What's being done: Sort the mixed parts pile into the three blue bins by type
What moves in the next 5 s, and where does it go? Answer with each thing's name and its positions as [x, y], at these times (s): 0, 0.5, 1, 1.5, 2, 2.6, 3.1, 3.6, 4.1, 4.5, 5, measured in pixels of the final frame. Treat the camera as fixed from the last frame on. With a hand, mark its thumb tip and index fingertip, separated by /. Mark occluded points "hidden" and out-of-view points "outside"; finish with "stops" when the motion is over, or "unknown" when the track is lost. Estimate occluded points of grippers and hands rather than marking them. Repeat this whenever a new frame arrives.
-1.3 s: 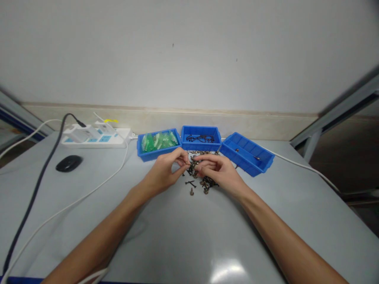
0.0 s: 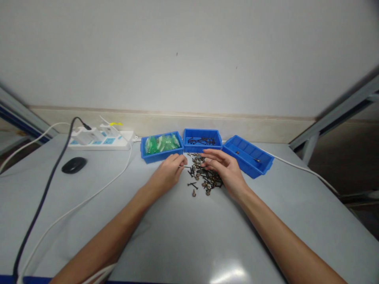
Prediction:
black screw: [188, 166] [193, 162] [197, 166] hidden hidden hidden hidden hidden hidden hidden hidden
black screw: hidden hidden hidden hidden [178, 169] [190, 164] [193, 164] hidden hidden hidden hidden
left hand: [182, 166]/[186, 167] [192, 163]/[191, 162] [194, 166]/[194, 167] [178, 176]/[184, 170] [176, 171]/[182, 170] [185, 166]/[191, 163] [190, 166]/[192, 161] [188, 174]/[193, 176] [187, 173]/[192, 169] [187, 172]/[192, 172] [191, 172]/[201, 171]
right hand: [206, 160]/[204, 152] [198, 168]/[195, 162] [199, 165]/[198, 162] [207, 145]/[209, 137] [212, 153]/[211, 148] [203, 162]/[201, 157] [197, 166]/[195, 164] [207, 157]/[206, 145] [206, 159]/[205, 152] [205, 162]/[203, 158] [205, 164]/[202, 159]

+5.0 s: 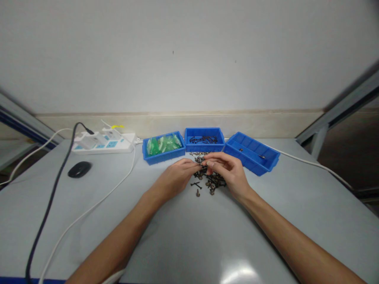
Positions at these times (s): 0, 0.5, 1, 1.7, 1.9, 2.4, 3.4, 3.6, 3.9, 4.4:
black screw: hidden hidden hidden [186, 178] [186, 178] [190, 172] [198, 161] [199, 165] hidden hidden
left hand: [194, 172]/[204, 170] [192, 172]/[198, 173] [191, 169]/[192, 169] [185, 167]/[191, 166] [183, 167]/[191, 166] [184, 166]/[193, 166] [199, 166]/[189, 158] [201, 169]/[192, 160] [191, 183]/[191, 170] [182, 180]/[191, 179]
right hand: [208, 163]/[205, 158] [208, 161]/[206, 157] [207, 161]/[204, 158] [210, 149]/[209, 138] [212, 152]/[211, 142] [210, 157]/[206, 152] [200, 167]/[198, 160] [201, 167]/[200, 163] [208, 153]/[208, 145] [211, 155]/[209, 148]

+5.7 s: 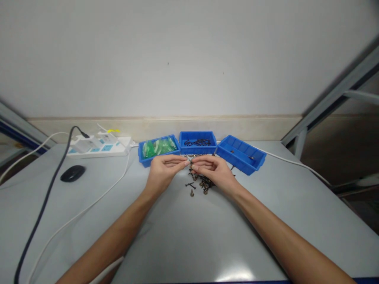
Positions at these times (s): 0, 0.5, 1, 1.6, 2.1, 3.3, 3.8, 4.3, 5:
black screw: [191, 163] [197, 158] hidden hidden hidden hidden hidden hidden hidden
black screw: hidden hidden [191, 172] [193, 164] hidden hidden hidden hidden hidden
silver screw: hidden hidden hidden hidden hidden [189, 166] [189, 162] [194, 165] [230, 143]
left hand: [192, 162]/[188, 160] [191, 163]/[190, 164] [190, 175]/[192, 178] [189, 166]/[190, 166] [189, 176]/[195, 173] [187, 169]/[190, 169] [188, 164]/[191, 161] [191, 164]/[186, 150] [181, 177]/[187, 171]
right hand: [192, 169]/[192, 162] [196, 158]/[198, 155] [201, 157]/[202, 147] [196, 165]/[194, 159] [198, 151]/[201, 138] [203, 158]/[201, 153] [202, 159]/[200, 154] [195, 169]/[194, 165] [229, 142]/[230, 140]

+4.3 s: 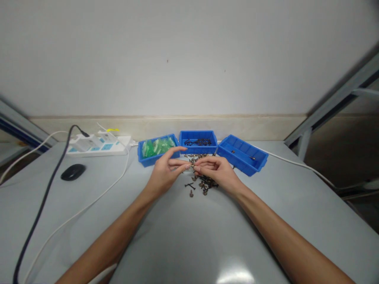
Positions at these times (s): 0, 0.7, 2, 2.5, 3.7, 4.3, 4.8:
silver wide-head screw: [191, 194] [191, 194] [191, 194] [191, 194] [191, 194] [191, 194] [192, 186]
black screw: [188, 185] [188, 185] [188, 185] [189, 170] hidden hidden hidden
black screw: [193, 188] [193, 188] [193, 188] [193, 188] [194, 186] [194, 172] hidden
silver screw: [193, 165] [231, 144] hidden hidden hidden hidden hidden
left hand: [191, 165]/[186, 150] [180, 177]/[186, 171] [186, 187]/[190, 182] [186, 170]/[191, 168] [188, 181]/[190, 185] [190, 175]/[192, 177] [196, 194]/[195, 183]
right hand: [194, 169]/[194, 165] [230, 142]/[231, 140] [203, 154]/[205, 140] [202, 161]/[201, 156] [206, 157]/[202, 146] [203, 160]/[200, 155] [200, 157]/[200, 144]

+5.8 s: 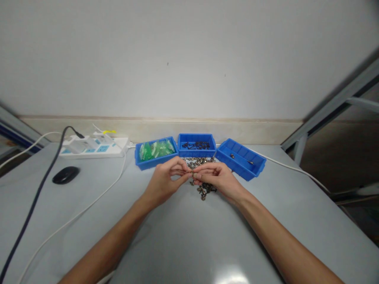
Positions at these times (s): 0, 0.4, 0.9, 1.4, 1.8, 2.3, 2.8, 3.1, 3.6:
left hand: [193, 175]/[187, 171] [191, 185]/[193, 185] [190, 178]/[190, 179] [188, 180]/[190, 182] [189, 177]/[192, 178] [196, 174]/[191, 172] [192, 182]/[194, 184] [188, 178]/[191, 179] [193, 174]/[192, 171]
right hand: [195, 177]/[192, 172] [228, 148]/[231, 141] [206, 160]/[203, 158] [204, 164]/[202, 161] [204, 163]/[202, 161] [197, 175]/[195, 171] [225, 150]/[226, 143] [204, 164]/[201, 161] [197, 174]/[195, 170]

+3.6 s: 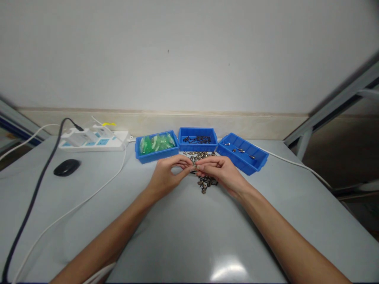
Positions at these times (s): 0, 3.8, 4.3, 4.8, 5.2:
left hand: [193, 167]/[193, 165] [189, 174]/[192, 172] [191, 174]/[194, 173] [191, 173]/[192, 176] [192, 167]/[192, 166]

